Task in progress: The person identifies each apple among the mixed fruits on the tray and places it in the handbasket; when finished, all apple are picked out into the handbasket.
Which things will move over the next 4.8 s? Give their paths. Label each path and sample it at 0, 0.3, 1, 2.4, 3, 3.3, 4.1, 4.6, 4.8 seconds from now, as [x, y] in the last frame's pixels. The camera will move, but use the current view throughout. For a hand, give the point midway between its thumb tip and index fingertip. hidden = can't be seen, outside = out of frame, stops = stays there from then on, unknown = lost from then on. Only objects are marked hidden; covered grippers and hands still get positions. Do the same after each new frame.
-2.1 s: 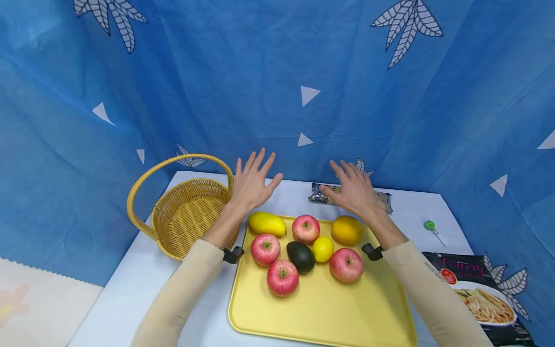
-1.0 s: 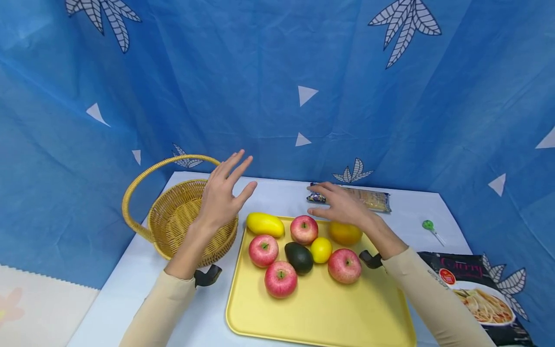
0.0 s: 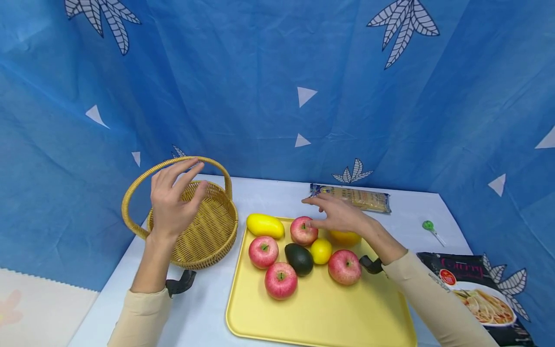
left hand: [201, 174] [190, 174] [162, 171] [137, 179] stops
right hand: [304, 215] [303, 219] [301, 224] [297, 234] stops

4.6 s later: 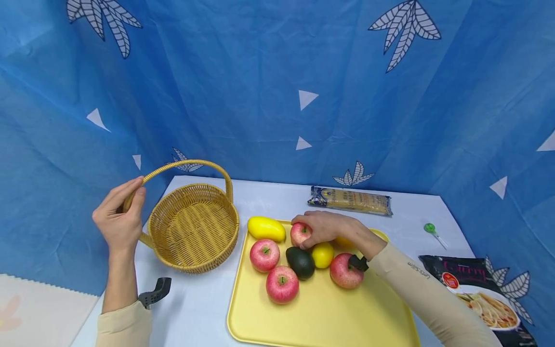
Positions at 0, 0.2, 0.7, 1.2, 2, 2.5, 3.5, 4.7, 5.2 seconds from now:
red apple: [303, 235] [302, 235] [303, 235] [302, 233] [301, 230] [299, 228] [289, 225] [268, 227] [261, 227]
right hand: [296, 240] [296, 239] [296, 238] [295, 237] [294, 232] [292, 230] [281, 228] [259, 228] [251, 229]

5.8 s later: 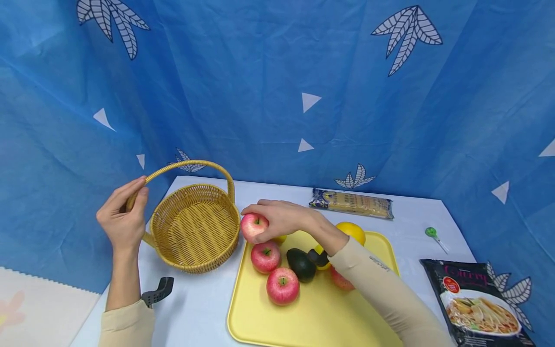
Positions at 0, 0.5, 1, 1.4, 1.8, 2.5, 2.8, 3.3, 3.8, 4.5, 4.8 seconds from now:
red apple: [255, 227] [248, 226] [242, 226] [239, 226] [235, 225] [226, 224] [222, 224] [217, 221] [214, 220] [210, 223] [207, 224]
right hand: [246, 230] [239, 230] [233, 229] [229, 228] [226, 227] [216, 226] [212, 225] [208, 222] [206, 222] [201, 226] [198, 226]

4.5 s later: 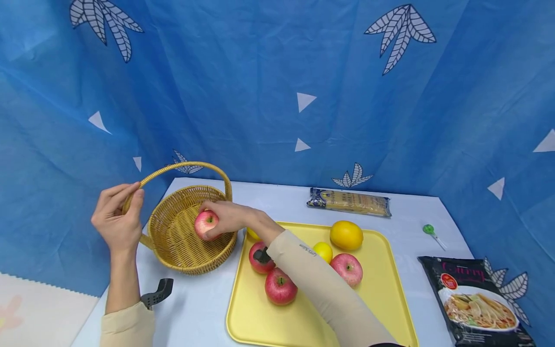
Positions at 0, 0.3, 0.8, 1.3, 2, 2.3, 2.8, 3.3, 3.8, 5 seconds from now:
right hand: [198, 228] [195, 227] [195, 226] [197, 226] [195, 230] [196, 229] [198, 225] [199, 223] [203, 223] [246, 241]

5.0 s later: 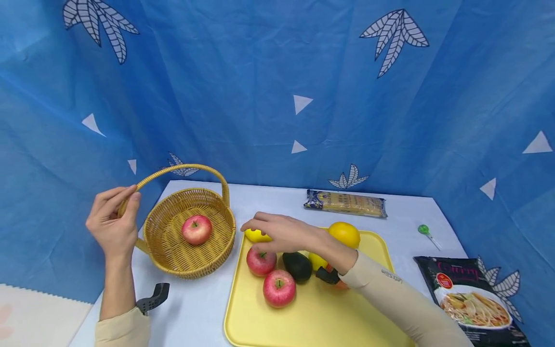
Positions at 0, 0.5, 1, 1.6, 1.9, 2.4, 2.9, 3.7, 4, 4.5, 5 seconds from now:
right hand: [244, 244] [274, 240] [289, 243] [311, 243] [322, 248] [336, 260] [344, 271] [340, 277] stops

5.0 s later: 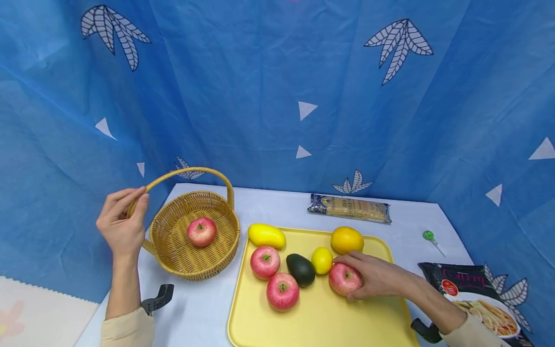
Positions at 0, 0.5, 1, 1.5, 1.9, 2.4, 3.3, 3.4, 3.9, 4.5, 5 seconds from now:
red apple: [345, 279] [345, 279] [343, 281] [341, 280] [338, 279] [337, 278] [322, 269] [322, 269] [317, 267] [311, 263] [304, 260]
right hand: [340, 284] [340, 285] [339, 286] [337, 285] [335, 284] [333, 284] [317, 274] [317, 274] [313, 271] [306, 268] [298, 265]

